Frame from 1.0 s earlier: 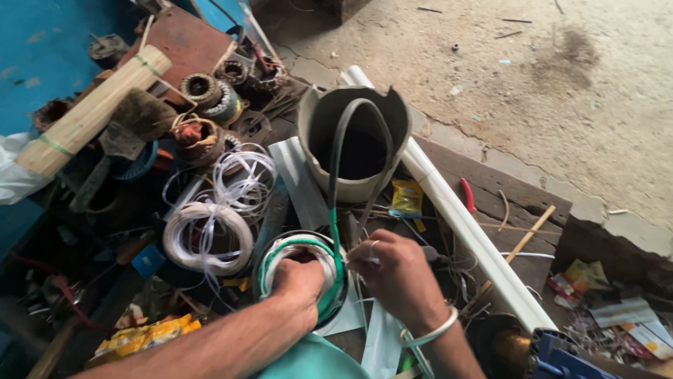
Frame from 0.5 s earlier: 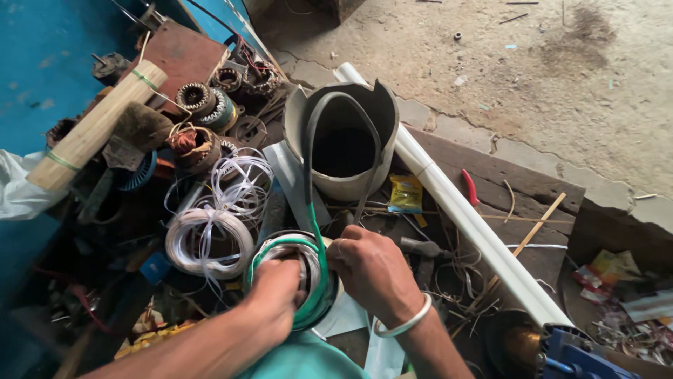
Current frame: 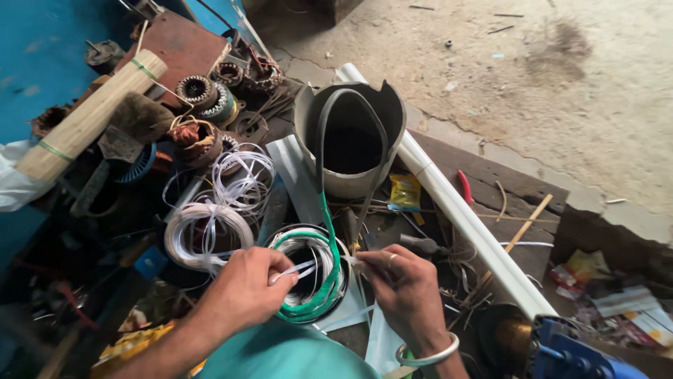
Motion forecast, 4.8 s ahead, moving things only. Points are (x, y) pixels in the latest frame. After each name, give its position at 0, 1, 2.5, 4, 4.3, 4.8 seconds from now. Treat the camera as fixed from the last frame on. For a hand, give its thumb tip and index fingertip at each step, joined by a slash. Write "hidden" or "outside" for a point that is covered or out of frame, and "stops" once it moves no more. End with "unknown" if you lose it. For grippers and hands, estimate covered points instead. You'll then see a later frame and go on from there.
white binding strip: (342, 260) (334, 269) (333, 286) (312, 266) (318, 267) (313, 263)
left hand: (295, 276)/(292, 266) (273, 245)/(281, 258) (279, 255)/(287, 262) (276, 262)/(275, 272) (258, 277)/(258, 292) (296, 288)/(292, 265)
right hand: (363, 268)/(359, 258) (361, 279)/(359, 283) (348, 278)/(337, 294) (338, 292)/(354, 276) (373, 262)/(362, 279) (367, 241)/(348, 263)

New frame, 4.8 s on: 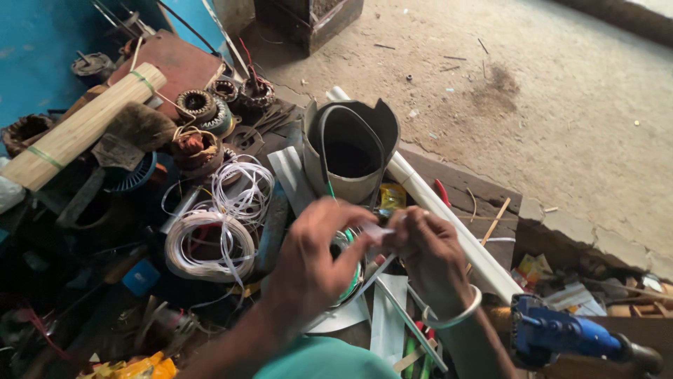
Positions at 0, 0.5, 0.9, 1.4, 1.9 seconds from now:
motor stator with green and white windings and grey cable: (339, 263) (318, 260) (317, 250) (313, 255) (314, 256)
white binding strip: (376, 232) (373, 241) (368, 251) (362, 260) (343, 299)
left hand: (370, 249)/(360, 234) (355, 304)/(341, 271) (331, 303)/(330, 262) (339, 304)/(331, 278) (337, 298)/(311, 287)
right hand: (420, 211)/(402, 233) (405, 187)/(403, 215) (410, 224)/(400, 253) (407, 229)/(397, 255) (386, 265)/(374, 293)

